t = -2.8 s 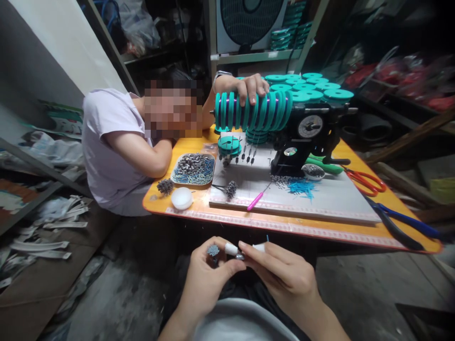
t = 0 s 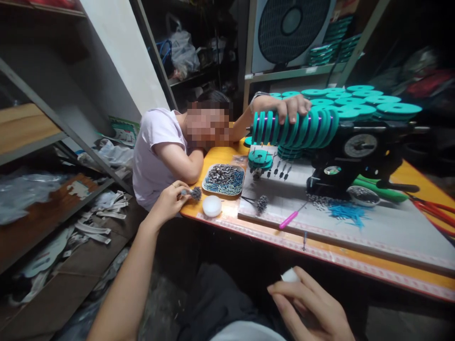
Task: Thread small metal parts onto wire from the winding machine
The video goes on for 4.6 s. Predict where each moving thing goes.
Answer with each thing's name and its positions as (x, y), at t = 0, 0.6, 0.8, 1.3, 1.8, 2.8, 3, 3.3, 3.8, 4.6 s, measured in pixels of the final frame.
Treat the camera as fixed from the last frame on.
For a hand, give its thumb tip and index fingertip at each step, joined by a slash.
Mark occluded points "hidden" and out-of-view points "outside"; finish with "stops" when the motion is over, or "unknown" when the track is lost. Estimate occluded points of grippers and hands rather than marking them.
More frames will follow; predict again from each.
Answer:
large dark gray bunch of small parts on wires: (196, 194) (247, 264) (251, 269) (252, 272) (256, 277) (246, 277) (239, 272) stops
small blue-gray bundle of parts: (183, 192) (229, 262) (231, 267) (232, 270) (236, 276) hidden hidden hidden hidden hidden
left hand: (191, 196)/(191, 194) (250, 269)/(242, 270) (252, 276)/(245, 274) (255, 282)/(242, 268) (253, 278)/(252, 273) (265, 276)/(247, 260) (260, 271)/(245, 261) (258, 272)/(245, 266) (257, 273)/(245, 265) (261, 271)/(246, 265)
right hand: (279, 296)/(272, 296) (271, 265)/(265, 270) (272, 265)/(267, 272) (281, 267)/(277, 279) (279, 270)/(277, 284) (278, 274)/(275, 284) (277, 278)/(268, 277) stops

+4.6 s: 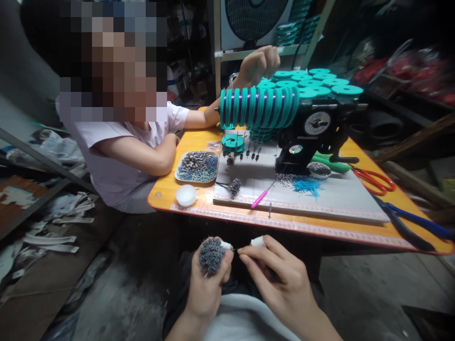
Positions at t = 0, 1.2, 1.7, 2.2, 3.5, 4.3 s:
large dark gray bunch of small parts on wires: (210, 256) (217, 255) (151, 190) (170, 188) stops
small blue-gray bundle of parts: hidden (201, 251) (141, 194) hidden (220, 240) (221, 238)
left hand: (233, 251)/(221, 247) (230, 265)/(219, 258) (156, 199)/(154, 193) unknown
right hand: (248, 257)/(238, 257) (239, 266)/(235, 272) (250, 254)/(246, 266) (247, 245)/(241, 251) (248, 250)/(239, 250) (248, 257)/(238, 257)

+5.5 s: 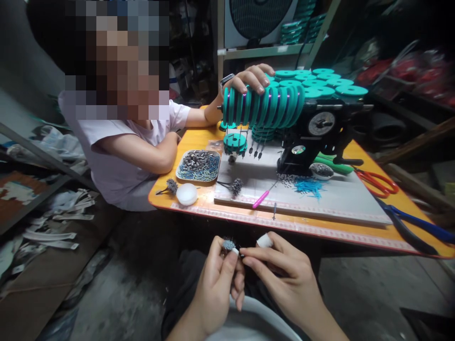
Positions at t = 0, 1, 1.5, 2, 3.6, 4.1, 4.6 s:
small blue-gray bundle of parts: (228, 245) (228, 247) (223, 245) (191, 253) hidden hidden hidden
left hand: (236, 248)/(234, 261) (233, 250)/(233, 264) (229, 250)/(231, 263) (200, 249)/(206, 264) unknown
right hand: (250, 256)/(240, 253) (247, 256)/(237, 254) (247, 259)/(238, 261) (242, 267)/(239, 280) unknown

